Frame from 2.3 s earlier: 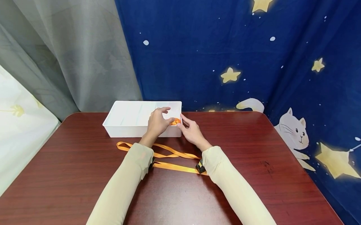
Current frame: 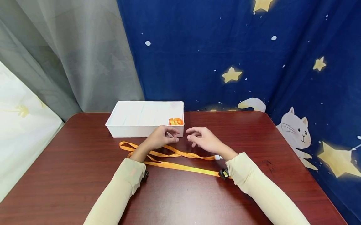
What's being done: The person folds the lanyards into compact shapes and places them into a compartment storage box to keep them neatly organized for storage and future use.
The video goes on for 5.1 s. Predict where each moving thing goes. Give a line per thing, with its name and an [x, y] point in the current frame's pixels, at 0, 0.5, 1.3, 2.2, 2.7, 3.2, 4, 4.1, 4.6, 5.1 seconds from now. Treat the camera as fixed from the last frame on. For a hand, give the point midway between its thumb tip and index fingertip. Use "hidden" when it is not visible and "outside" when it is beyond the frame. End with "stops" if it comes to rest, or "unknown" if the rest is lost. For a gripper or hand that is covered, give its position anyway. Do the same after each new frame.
orange lanyard with white clip: [177, 152] [177, 152] [177, 152] [176, 153] [177, 150] [178, 148] [179, 145] [179, 145] [179, 142] [180, 138]
left hand: [175, 137] [174, 145] [171, 149] [170, 149] [170, 152] [169, 153] [174, 144] [174, 143] [174, 140] [175, 135]
right hand: [183, 135] [183, 142] [181, 153] [180, 154] [181, 155] [181, 153] [176, 149] [177, 150] [177, 146] [176, 144]

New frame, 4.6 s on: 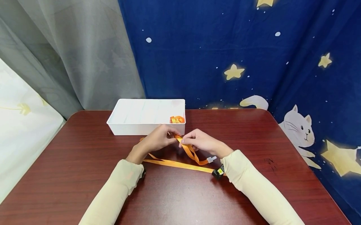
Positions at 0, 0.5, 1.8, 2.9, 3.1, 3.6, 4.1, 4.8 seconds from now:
orange lanyard with white clip: [180, 140] [181, 137] [187, 122] [187, 117] [189, 117] [191, 116] stops
left hand: [175, 139] [176, 134] [182, 125] [185, 125] [185, 126] [188, 125] [190, 130] [192, 124]
right hand: [178, 145] [177, 142] [180, 124] [183, 110] [185, 107] [188, 104] [193, 98] [188, 101]

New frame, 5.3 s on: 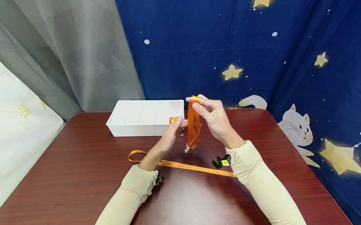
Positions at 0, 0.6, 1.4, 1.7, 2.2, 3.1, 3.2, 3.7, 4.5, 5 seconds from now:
orange lanyard with white clip: [192, 117] [195, 119] [197, 119] [194, 118] [186, 116] [178, 122] [178, 123] [177, 123] [179, 123] [180, 123]
left hand: [187, 121] [194, 129] [201, 134] [196, 132] [186, 126] [174, 117] [173, 116] [171, 114] [176, 112] [180, 114]
right hand: [186, 102] [189, 102] [189, 102] [186, 103] [183, 112] [185, 130] [186, 132] [179, 133] [179, 136] [177, 139]

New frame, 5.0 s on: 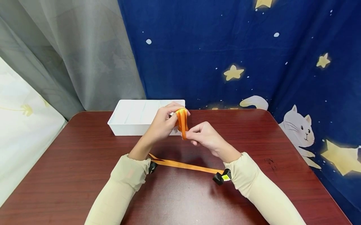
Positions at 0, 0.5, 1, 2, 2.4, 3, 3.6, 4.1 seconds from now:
right hand: [180, 139] [183, 135] [180, 130] [174, 132] [172, 132] [173, 131] [172, 139] [174, 137]

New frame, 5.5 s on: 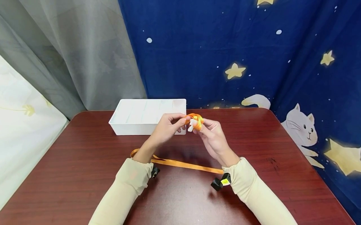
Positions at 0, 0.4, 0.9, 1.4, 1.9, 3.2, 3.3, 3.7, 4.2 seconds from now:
orange lanyard with white clip: [195, 121] [195, 121] [196, 121] [196, 120] [193, 118] [189, 119] [188, 119] [182, 117] [172, 109]
left hand: [186, 120] [187, 120] [185, 121] [187, 125] [191, 126] [184, 127] [184, 127] [181, 122] [170, 114]
right hand: [190, 120] [191, 119] [191, 120] [190, 120] [187, 122] [185, 123] [186, 124] [185, 120] [184, 113]

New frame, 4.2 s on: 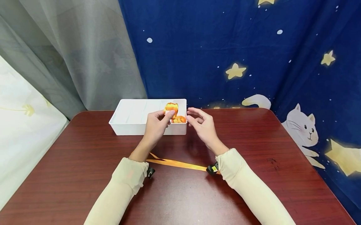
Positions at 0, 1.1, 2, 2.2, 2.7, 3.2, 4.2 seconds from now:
orange lanyard with white clip: [172, 109] [163, 112] [165, 113] [166, 114] stops
left hand: [171, 114] [160, 116] [161, 119] [162, 118] [162, 112] [163, 115] [172, 127]
right hand: [184, 113] [181, 116] [181, 117] [181, 117] [181, 117] [181, 117] [181, 140]

